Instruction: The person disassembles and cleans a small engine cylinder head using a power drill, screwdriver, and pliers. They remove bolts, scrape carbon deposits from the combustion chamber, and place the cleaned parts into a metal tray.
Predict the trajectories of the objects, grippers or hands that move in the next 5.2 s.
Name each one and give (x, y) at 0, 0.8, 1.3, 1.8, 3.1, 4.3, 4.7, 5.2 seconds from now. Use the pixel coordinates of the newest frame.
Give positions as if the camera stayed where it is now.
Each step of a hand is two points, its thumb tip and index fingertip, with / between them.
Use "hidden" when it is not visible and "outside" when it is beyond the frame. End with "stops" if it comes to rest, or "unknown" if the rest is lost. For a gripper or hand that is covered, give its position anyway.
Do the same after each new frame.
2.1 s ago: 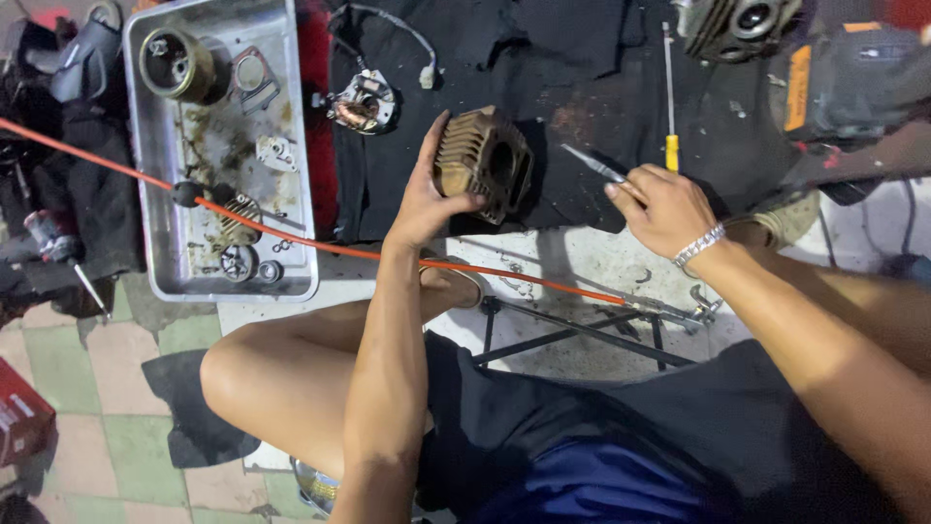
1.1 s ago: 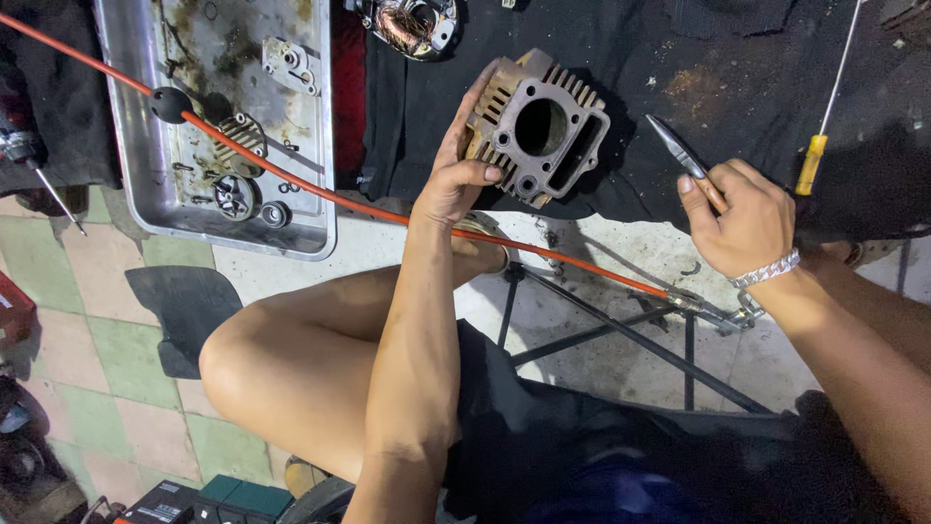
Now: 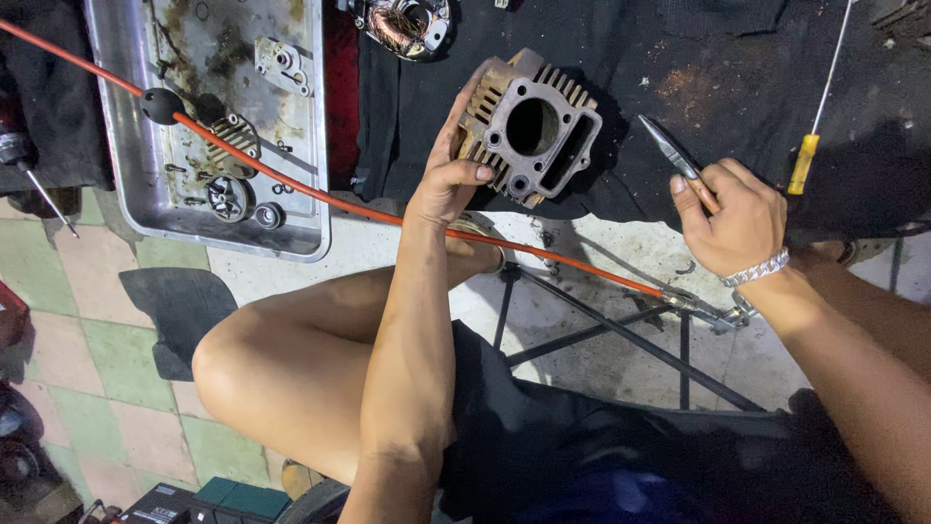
needle-nose pliers with orange handles: (685, 166) (684, 167) (691, 163) (841, 200) (886, 138) stops
silver cylinder head: (905, 12) (905, 12) (905, 12) (905, 12) outside (707, 176) (693, 184) (687, 185)
left hand: (483, 181)/(487, 75) (479, 180)/(487, 76) (511, 188)/(497, 73) (519, 176)/(495, 73) (670, 246)/(668, 198) (664, 177)/(645, 148) (628, 162)/(644, 192) (602, 138)/(664, 201)
right hand: (673, 180)/(701, 201) (675, 178)/(700, 197) (685, 179)/(708, 201) (848, 219)/(872, 222) outside (855, 196)/(748, 187) (842, 206)/(739, 198) (822, 223)/(750, 187)

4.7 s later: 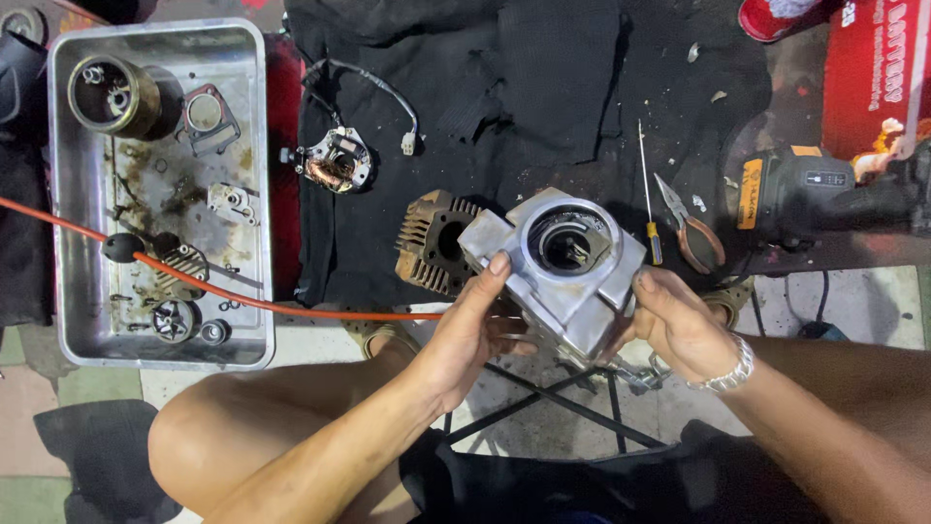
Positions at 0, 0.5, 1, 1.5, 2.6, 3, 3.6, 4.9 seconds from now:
silver cylinder head: (560, 271) (555, 272) (555, 271) (555, 285) (559, 293) (555, 296) (557, 296) (561, 256)
left hand: (493, 264)/(526, 280) (472, 250)/(539, 285) (473, 253)/(545, 285) (489, 279)/(542, 271) (501, 307)/(536, 288) (492, 320)/(528, 294) (496, 310)/(528, 302) (487, 238)/(523, 247)
right hand: (646, 277)/(593, 277) (637, 290)/(598, 269) (634, 290)/(602, 264) (622, 332)/(608, 270) (624, 365)/(624, 249) (622, 381)/(617, 251) (623, 367)/(616, 249) (644, 288)/(635, 220)

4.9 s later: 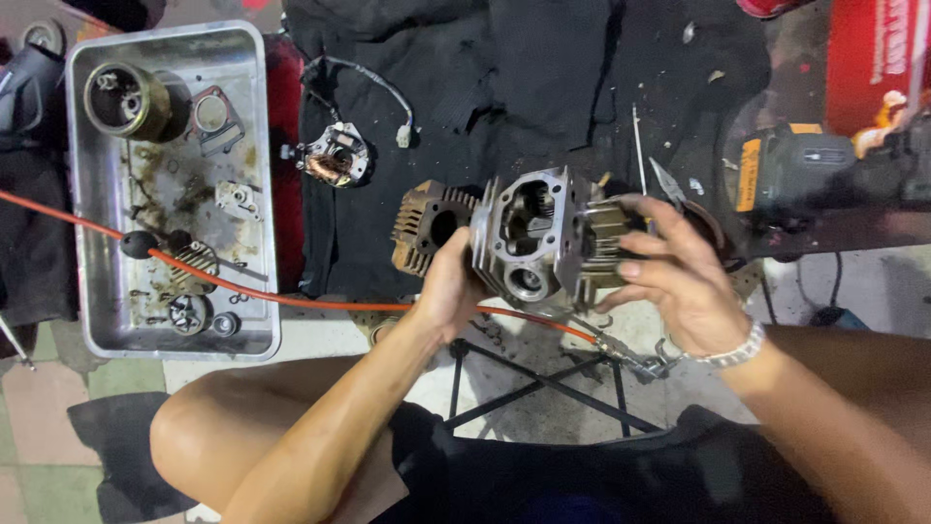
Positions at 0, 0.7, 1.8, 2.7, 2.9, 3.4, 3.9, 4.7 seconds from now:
silver cylinder head: (545, 240) (549, 256) (546, 256) (529, 267) (530, 271) (538, 282) (541, 277) (540, 267)
left hand: (474, 225)/(511, 233) (483, 247)/(501, 235) (469, 244)/(484, 220) (454, 235)/(498, 233) (455, 235)/(500, 230) (477, 252)/(519, 253) (480, 252)/(510, 247) (511, 280)/(483, 222)
right hand: (626, 269)/(618, 202) (597, 259)/(605, 218) (586, 295)/(600, 205) (586, 307)/(607, 205) (595, 306)/(614, 212) (560, 305)/(589, 227) (562, 309)/(589, 222) (569, 324)/(597, 215)

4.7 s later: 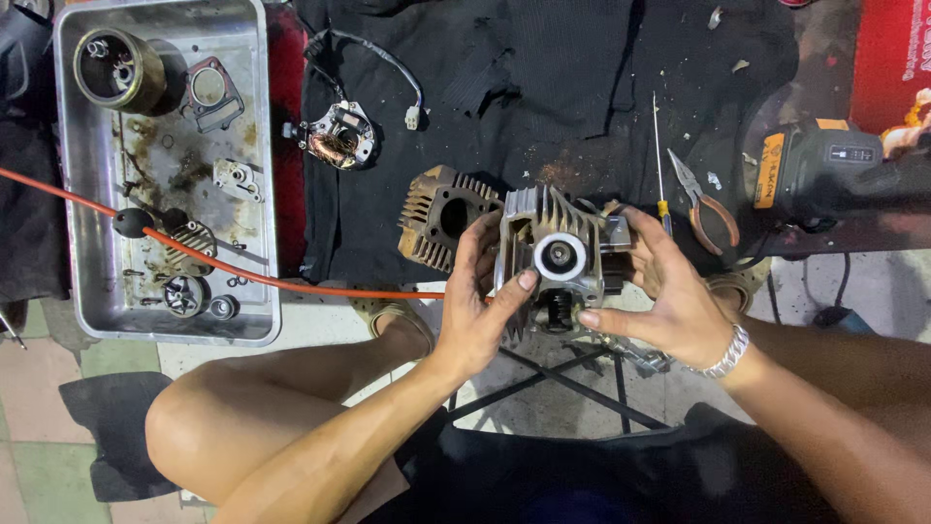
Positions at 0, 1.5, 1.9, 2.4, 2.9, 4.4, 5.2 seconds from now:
silver cylinder head: (560, 262) (567, 270) (573, 270) (567, 272) (580, 226) (593, 253) (591, 230)
yellow-handled screwdriver: (660, 166) (660, 166) (660, 166) (660, 166) (660, 166) hidden (617, 280)
left hand: (532, 276)/(501, 213) (553, 307)/(502, 225) (559, 329)/(501, 225) (562, 310)/(504, 229) (575, 276)/(526, 185) (579, 304)/(543, 201) (585, 280)/(546, 175)
right hand: (588, 322)/(619, 209) (611, 315)/(618, 215) (616, 329)/(624, 211) (599, 314)/(613, 235) (657, 262)/(653, 181) (604, 247)/(619, 213) (637, 287)/(628, 276)

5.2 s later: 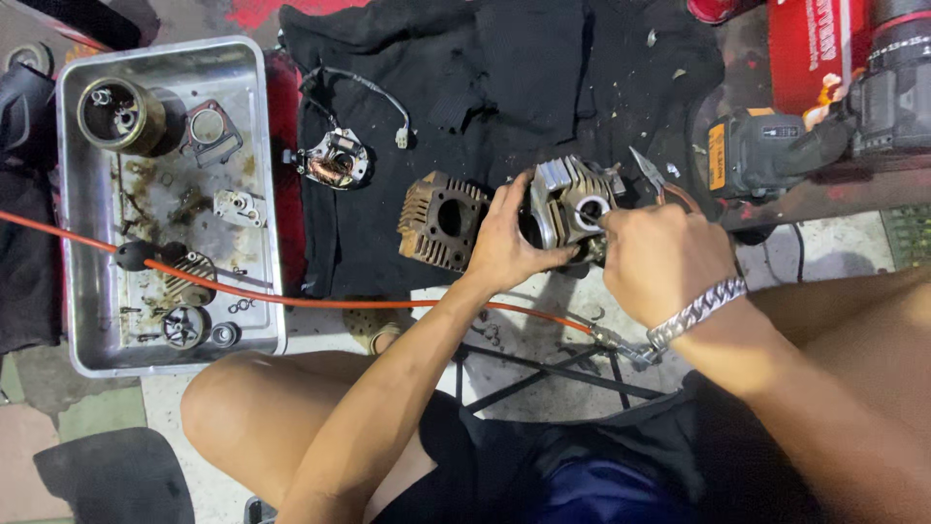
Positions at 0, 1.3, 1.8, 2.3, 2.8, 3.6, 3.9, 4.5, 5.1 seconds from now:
silver cylinder head: (573, 208) (578, 223) (581, 229) (592, 191) (603, 204) (580, 210) (556, 190) (559, 201) (580, 224)
yellow-handled screwdriver: (602, 227) hidden hidden (676, 115) (663, 135) (619, 122) (635, 127) (686, 233) (618, 252)
left hand: (573, 254)/(528, 165) (575, 274)/(534, 182) (576, 276)/(538, 183) (550, 169)/(550, 188) (536, 175)/(577, 222) (554, 221)/(559, 231) (579, 240)/(506, 194) (571, 252)/(506, 182) (570, 280)/(529, 200)
right hand: (619, 237)/(611, 232) (613, 222)/(614, 206) (594, 210)/(594, 197) (692, 137)/(705, 148) (672, 160)/(671, 172) (636, 161)/(632, 160) (650, 156)/(653, 151) (696, 243)/(712, 232) (609, 257)/(628, 253)

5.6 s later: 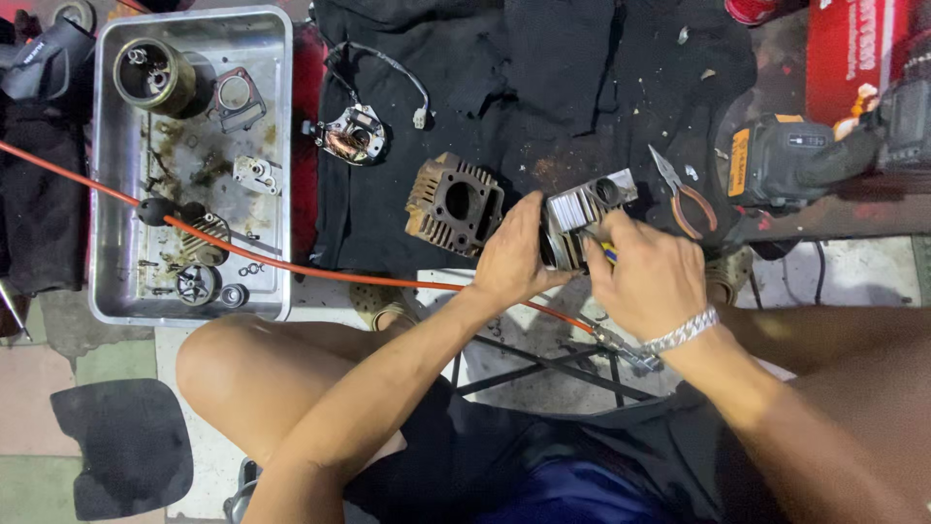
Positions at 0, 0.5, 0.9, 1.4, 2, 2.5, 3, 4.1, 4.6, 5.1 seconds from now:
silver cylinder head: (588, 218) (583, 219) (577, 199) (587, 228) (594, 227) (595, 238) (611, 240) (595, 212) (602, 208) (602, 202)
yellow-handled screwdriver: (604, 246) (640, 263) (646, 245) (687, 248) (650, 261) (647, 225) hidden (681, 211) (680, 242) (672, 228)
left hand: (571, 277)/(536, 191) (575, 272)/(535, 187) (569, 229)/(534, 166) (568, 259)/(548, 197) (591, 270)/(551, 194) (597, 287)/(560, 200) (598, 277)/(567, 193) (564, 239)/(605, 154) (576, 233)/(612, 155) (573, 230)/(610, 156)
right hand: (588, 242)/(606, 238) (636, 258)/(658, 261) (646, 250)/(670, 254) (685, 246)/(711, 250) (634, 250)/(661, 261) (638, 215)/(662, 214) (646, 182)/(664, 175) (686, 216)/(686, 212) (693, 252)/(688, 254) (684, 234)/(679, 243)

